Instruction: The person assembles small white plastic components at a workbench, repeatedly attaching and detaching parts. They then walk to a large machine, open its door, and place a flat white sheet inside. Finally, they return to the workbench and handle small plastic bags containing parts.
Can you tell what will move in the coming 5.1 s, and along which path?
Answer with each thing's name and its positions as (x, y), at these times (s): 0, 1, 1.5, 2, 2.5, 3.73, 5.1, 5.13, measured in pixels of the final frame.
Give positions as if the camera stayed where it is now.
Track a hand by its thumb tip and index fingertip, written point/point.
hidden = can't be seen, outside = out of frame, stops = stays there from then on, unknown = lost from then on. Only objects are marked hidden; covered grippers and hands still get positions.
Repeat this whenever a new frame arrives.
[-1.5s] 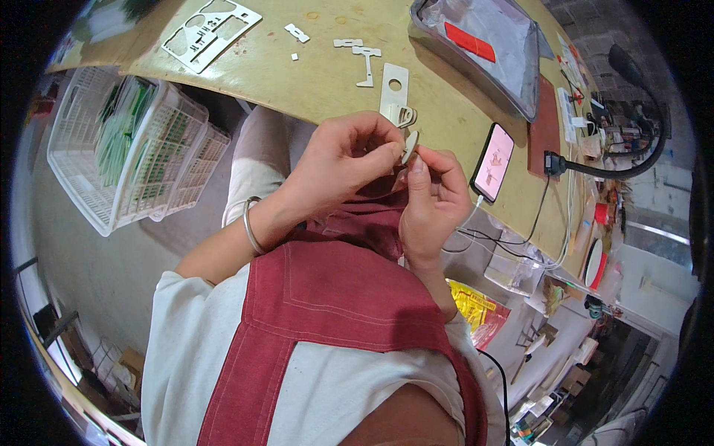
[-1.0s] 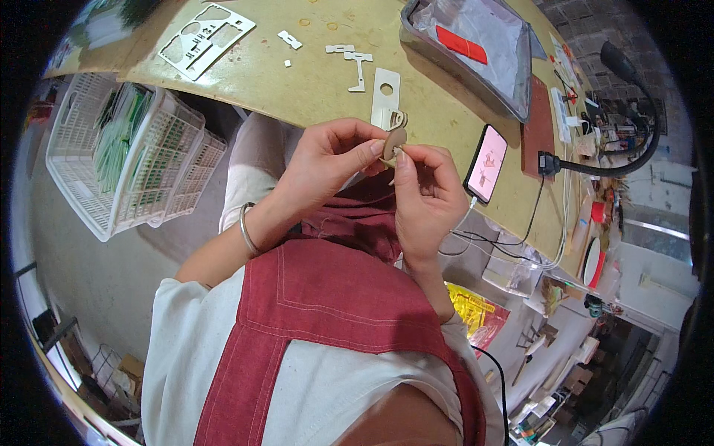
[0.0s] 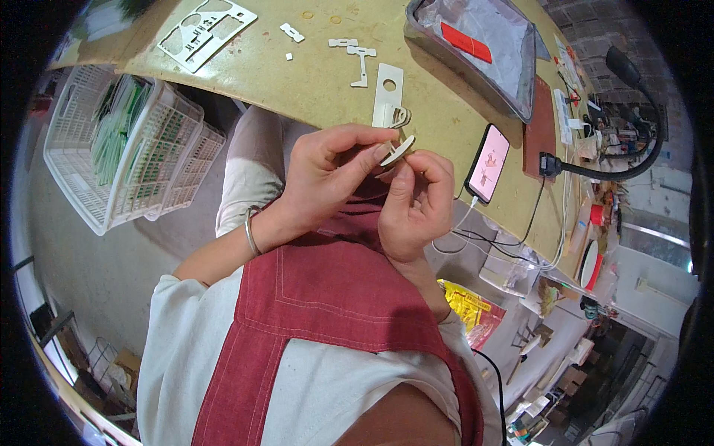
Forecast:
white notched cam disc: (397, 151) (397, 150) (402, 142) (383, 119) (393, 129) (384, 123) (393, 127) (393, 128)
left hand: (383, 150)/(393, 135) (388, 143)/(398, 129) (389, 158)/(402, 130) (371, 139)/(380, 111) (377, 148)/(385, 119) (377, 143)/(387, 113) (376, 131)/(383, 122) (377, 131)/(383, 123)
right hand: (401, 165)/(409, 158) (409, 156)/(412, 148) (410, 156)/(413, 147) (389, 150)/(395, 136) (391, 154)/(396, 149) (387, 151)/(398, 140) (396, 148)/(396, 134) (395, 148)/(395, 134)

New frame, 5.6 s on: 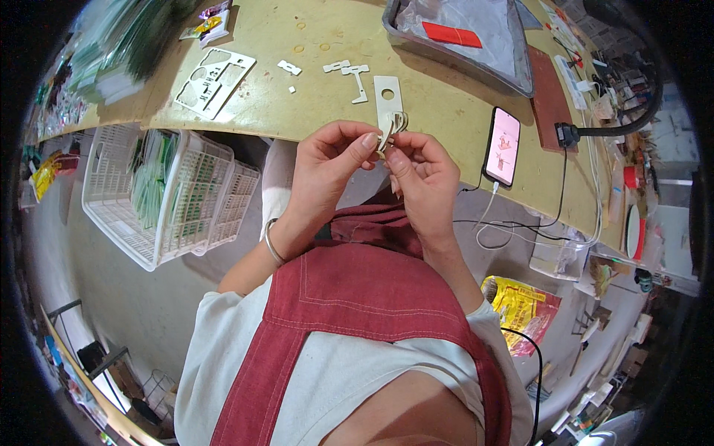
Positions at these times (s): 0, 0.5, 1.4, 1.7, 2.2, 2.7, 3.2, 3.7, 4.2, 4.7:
white notched cam disc: (386, 134) (390, 136) (397, 148) (403, 143) (401, 137) (393, 143) (392, 145) (384, 143) (380, 141) (365, 139)
small L-shaped crank piece: (382, 154) hidden hidden hidden hidden hidden hidden (392, 150) (396, 151) (379, 148)
left hand: (372, 139)/(377, 133) (374, 146)/(376, 137) (382, 162)/(378, 147) (384, 164)/(384, 147) (378, 159)/(378, 139) (376, 159)/(380, 143) (379, 159)/(378, 143) (372, 155)/(377, 134) (370, 156)/(377, 135) (353, 151)/(360, 134)
right hand: (391, 151)/(391, 140) (395, 150)/(393, 139) (391, 158)/(385, 141) (397, 160)/(390, 138) (397, 157)/(387, 138) (394, 161)/(385, 144) (397, 160)/(392, 143) (402, 159)/(395, 139) (401, 157)/(404, 123) (391, 170)/(405, 134)

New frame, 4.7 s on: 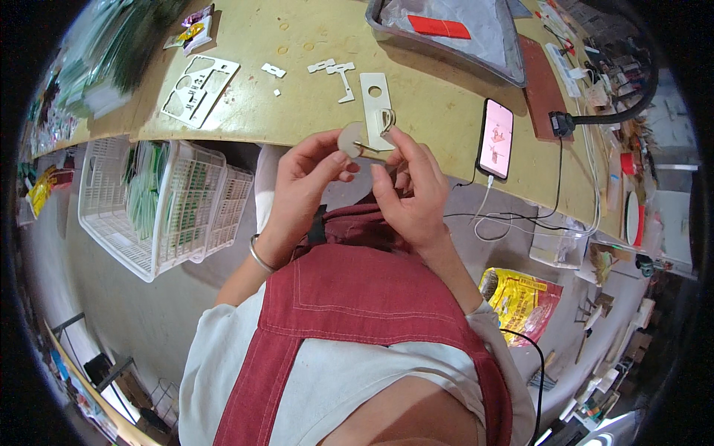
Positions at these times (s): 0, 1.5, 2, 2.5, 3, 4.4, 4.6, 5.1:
white notched cam disc: (353, 139) (308, 112) stops
small L-shaped crank piece: (367, 147) (321, 118) stops
left hand: (341, 152)/(348, 134) (277, 121)/(280, 107) (272, 121)/(277, 110) (273, 122)/(278, 110) (278, 119)/(286, 108) (290, 122)/(298, 109) (290, 122)/(297, 108) (310, 127)/(302, 100)
right hand: (380, 169)/(394, 132) (428, 138)/(429, 124) (425, 140)/(427, 125) (424, 139)/(427, 126) (408, 142)/(419, 110) (431, 127)/(441, 95) (437, 141)/(444, 118) (441, 145)/(440, 124)

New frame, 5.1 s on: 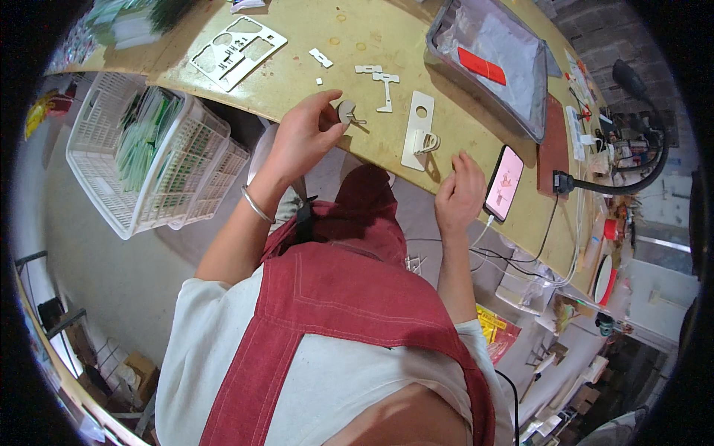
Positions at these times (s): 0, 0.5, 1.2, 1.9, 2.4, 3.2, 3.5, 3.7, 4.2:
left hand: (341, 125)/(340, 97) (339, 123)/(338, 101) (341, 126)/(343, 117) (341, 125)/(342, 119) (338, 121)/(338, 117) (325, 115)/(324, 107) (333, 119)/(332, 111) (327, 120)/(324, 113) (328, 119)/(327, 107)
right hand: (454, 176)/(459, 157) (368, 130)/(373, 112) (362, 129)/(363, 123) (360, 129)/(361, 123) (365, 126)/(365, 123) (370, 122)/(371, 119) (362, 125)/(363, 122) (357, 126)/(358, 122) (368, 120)/(365, 114)

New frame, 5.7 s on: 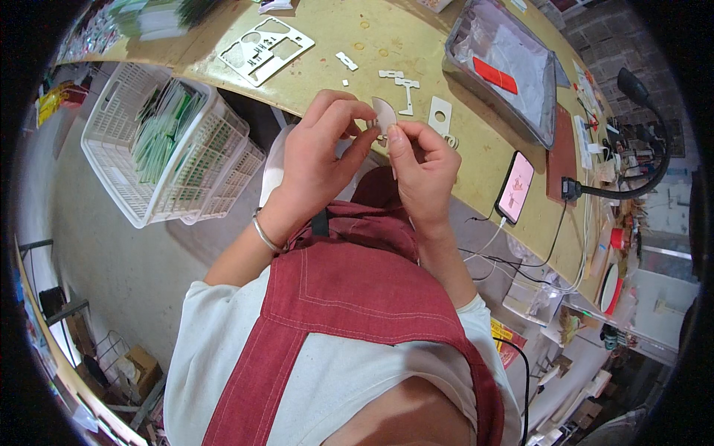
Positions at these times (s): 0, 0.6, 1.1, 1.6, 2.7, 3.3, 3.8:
small L-shaped crank piece: (384, 138) (388, 129) (391, 137) (386, 144) (386, 155) (383, 162) (385, 166)
small white slotted clip: (373, 124) (370, 129) (368, 133) (376, 138) (379, 147) (378, 155) (378, 161)
left hand: (370, 133)/(368, 114) (363, 137)/(360, 126) (359, 136)/(358, 129) (362, 139)/(362, 129) (369, 150)/(369, 137) (370, 161)/(372, 144) (369, 169)/(375, 153)
right hand: (390, 132)/(387, 131) (395, 121)/(396, 121) (401, 143)/(397, 134) (391, 155)/(390, 137) (392, 160)/(389, 143) (392, 164)/(392, 153) (392, 168)/(396, 155)

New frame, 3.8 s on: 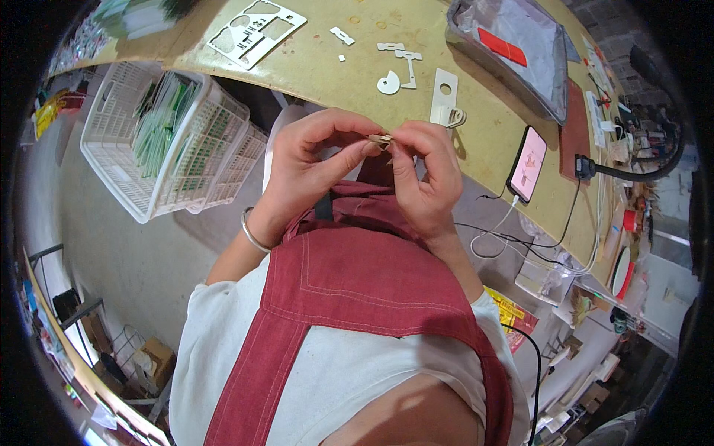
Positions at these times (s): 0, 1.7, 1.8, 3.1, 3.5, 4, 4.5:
right hand: (394, 145)/(398, 132) (388, 152)/(401, 124) (388, 153)/(400, 125) (379, 159)/(393, 129) (377, 159)/(388, 134) stops

